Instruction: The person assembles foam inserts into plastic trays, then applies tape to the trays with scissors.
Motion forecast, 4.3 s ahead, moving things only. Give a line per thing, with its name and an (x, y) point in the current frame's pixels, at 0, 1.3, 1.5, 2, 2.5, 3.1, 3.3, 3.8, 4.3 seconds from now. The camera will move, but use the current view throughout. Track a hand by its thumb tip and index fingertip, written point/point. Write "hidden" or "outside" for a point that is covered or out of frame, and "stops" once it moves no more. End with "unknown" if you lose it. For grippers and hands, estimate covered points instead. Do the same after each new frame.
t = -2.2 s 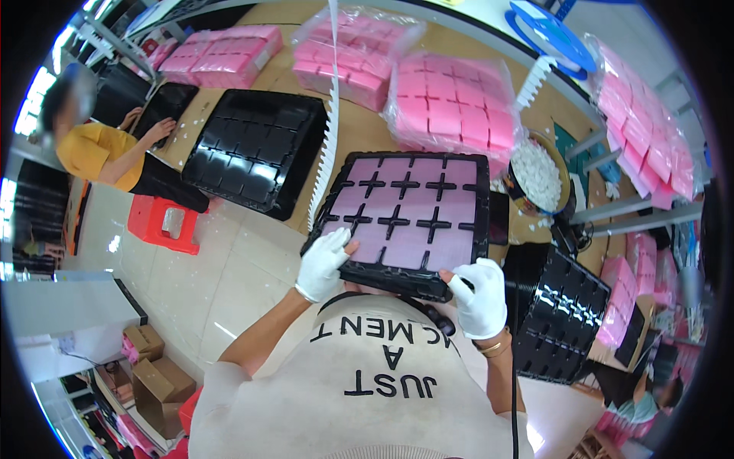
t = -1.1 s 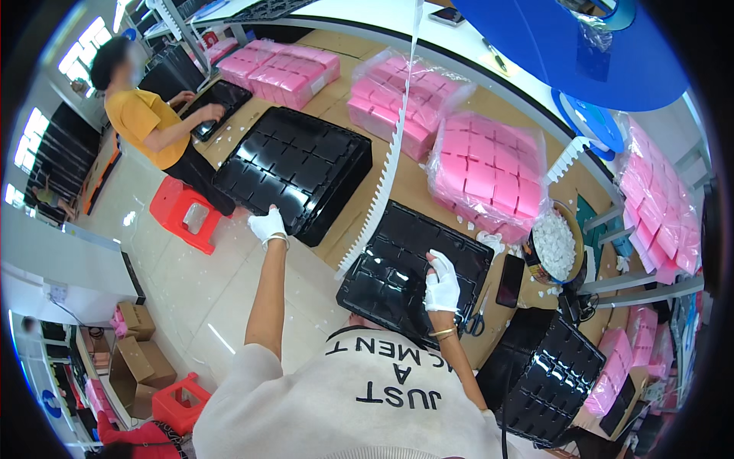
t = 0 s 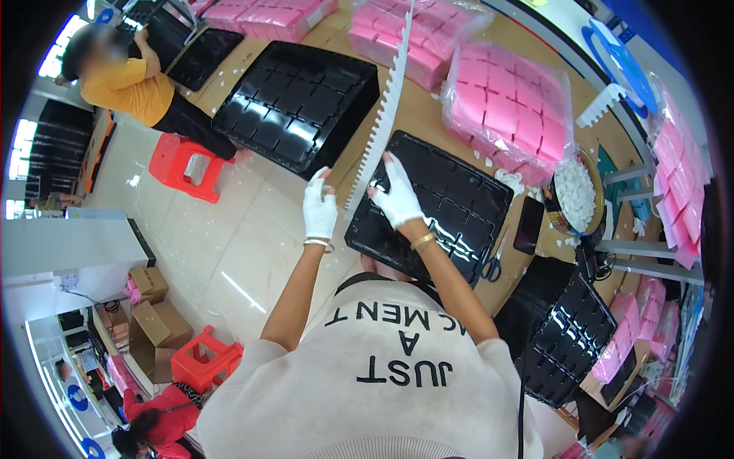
white serrated tape strip: (384, 120) (351, 121) (356, 144) (423, 195) (356, 114) (382, 146) (357, 159) (333, 174) (399, 211)
left hand: (327, 189)/(325, 171) (364, 221)/(365, 218) (345, 227)/(342, 229) (327, 259)/(322, 261) (349, 247)/(343, 249) (356, 242)/(347, 243) (358, 242)/(353, 241) (346, 236)/(348, 243) (344, 249)/(340, 254)
right hand: (373, 188)/(385, 155) (376, 227)/(379, 223) (394, 191)/(395, 191) (408, 146)/(410, 146) (407, 145)/(410, 145) (375, 231)/(375, 229) (370, 241)/(370, 237) (373, 236)/(374, 238) (376, 233)/(380, 231)

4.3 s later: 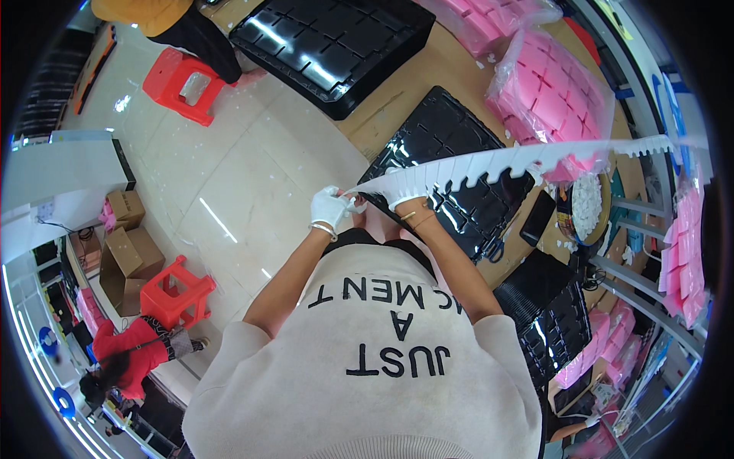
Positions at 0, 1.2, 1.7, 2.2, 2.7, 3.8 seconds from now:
white serrated tape strip: (447, 172) (501, 158) (422, 117) (514, 178) (397, 156) (510, 172)
left hand: (349, 194)/(343, 198) (411, 208)/(409, 211) (376, 225)/(367, 222) (391, 229)/(389, 223) (405, 216)/(405, 203) (414, 222)/(413, 218)
right hand: (387, 183)/(391, 183) (421, 222)/(421, 221) (460, 253)/(461, 254) (456, 251)/(456, 252) (453, 259)/(453, 260) (447, 260)/(449, 262)

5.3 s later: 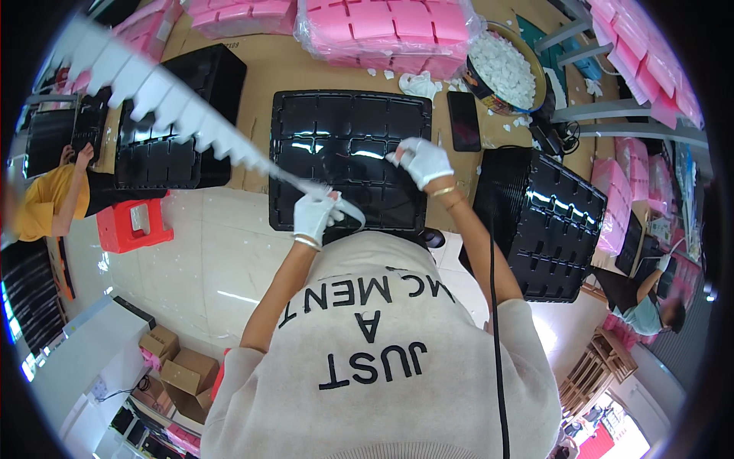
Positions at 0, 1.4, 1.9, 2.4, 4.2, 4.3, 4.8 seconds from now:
pink slotted foam sheet: hidden outside outside outside (344, 150) (343, 149) (346, 157)
white serrated tape strip: (229, 143) (177, 93) stops
left hand: (337, 194)/(336, 198) (247, 228)/(241, 228) (320, 73)/(319, 65) (326, 39)/(322, 35) (296, 197)/(293, 190) (297, 198)/(294, 192) (303, 207)/(301, 194)
right hand: (397, 154)/(401, 153) (419, 121)/(420, 123) (470, 52)/(469, 49) (445, 37)/(446, 36) (405, 194)/(406, 193) (405, 196)/(406, 194) (406, 205)/(406, 203)

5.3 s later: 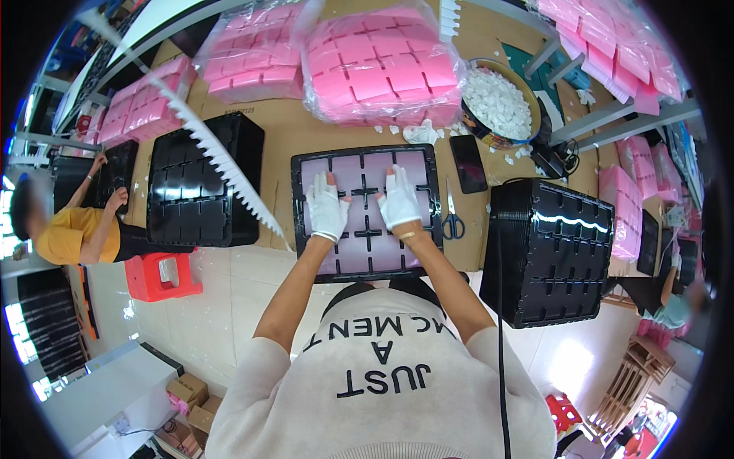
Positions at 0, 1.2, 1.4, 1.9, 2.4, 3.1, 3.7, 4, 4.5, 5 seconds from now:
black plastic tray: (366, 211) (367, 210) (370, 207) (223, 249) (192, 193) (193, 180) stops
pink slotted foam sheet: (365, 209) (362, 214) (355, 220) hidden hidden hidden hidden hidden hidden hidden
stack of black plastic trays: (564, 252) (564, 252) (564, 252) (564, 252) (564, 252) (564, 252) (564, 252) (564, 252) (542, 254) (558, 250)
left hand: (347, 199)/(330, 177) (358, 282)/(352, 243) (350, 270)/(357, 239) (181, 302)/(171, 294) (181, 237)/(184, 242) (189, 232)/(181, 234) (284, 278)/(287, 275) (480, 186)/(488, 194) (524, 242)/(516, 246) (509, 244)/(510, 240)
right hand: (382, 196)/(393, 170) (422, 273)/(415, 263) (427, 272)/(420, 265) (420, 232)/(420, 208) (390, 261)/(375, 249) (425, 269)/(418, 257) (476, 322)/(469, 313) (598, 289)/(599, 281) (588, 309)/(583, 298) (617, 311)/(611, 299)

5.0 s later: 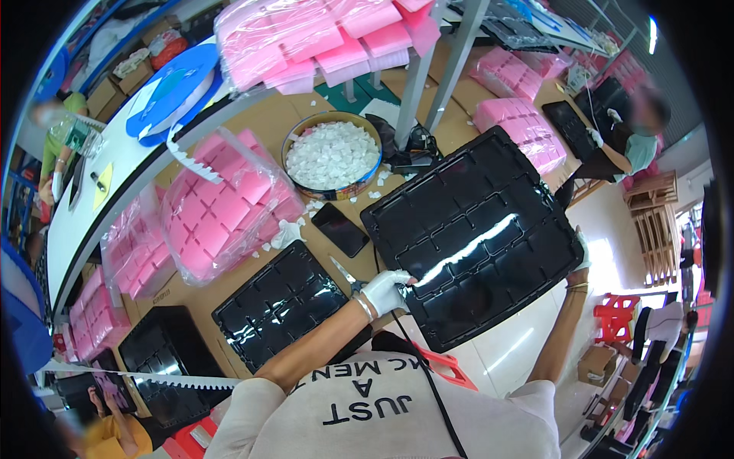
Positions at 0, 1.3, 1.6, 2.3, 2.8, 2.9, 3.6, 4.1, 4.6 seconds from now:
stack of black plastic trays: (473, 239) (283, 214) (260, 338) (290, 333) (295, 323) (292, 324) (296, 325) (289, 326) (287, 335)
left hand: (412, 278)/(412, 274) (196, 343)/(177, 305) (203, 384)/(200, 369) (242, 357)/(242, 354) (244, 355)/(252, 351) (245, 350)/(253, 347) (247, 350)/(250, 343) (238, 349)/(243, 343) (242, 357)/(244, 353)
right hand: (580, 230)/(565, 226) (485, 183)/(466, 183) (352, 271)/(340, 261) (359, 280)/(356, 274) (412, 318)/(407, 317) (385, 303)/(380, 292) (361, 293)/(365, 271) (354, 291)/(357, 270) (349, 294)/(351, 272)

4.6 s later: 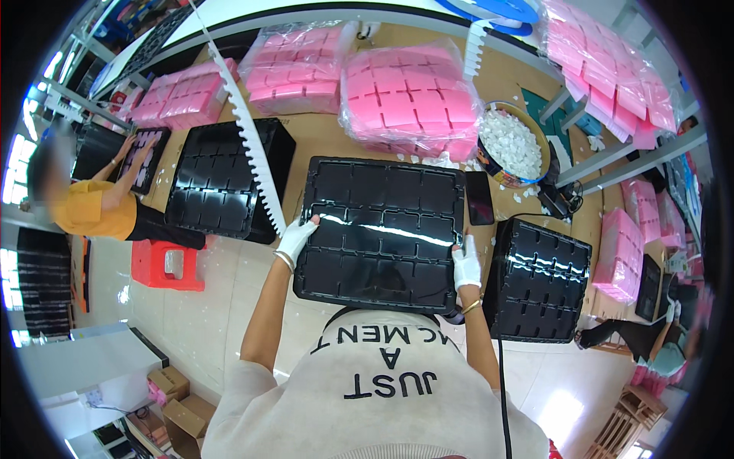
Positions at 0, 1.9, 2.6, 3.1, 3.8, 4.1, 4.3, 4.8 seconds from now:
white serrated tape strip: (251, 138) (261, 219) (259, 189) (241, 189) (265, 215) (295, 217) (304, 210) (290, 210)
stack of black plastic trays: (381, 234) (389, 221) (389, 221) (389, 221) (407, 226) (410, 222) (414, 222) (402, 227)
left hand: (319, 220)/(318, 219) (319, 233)/(328, 228) (316, 235)/(318, 237) (291, 229)/(293, 228) (311, 266)/(308, 264) (340, 269)/(333, 266) (343, 265)/(334, 260) (322, 267)/(321, 261)
right hand: (455, 246)/(465, 233) (345, 212)/(331, 215) (351, 221)/(353, 219) (323, 235)/(325, 230) (368, 166)/(362, 160) (385, 156)/(384, 153) (384, 158)/(385, 157) (361, 161)/(365, 160)

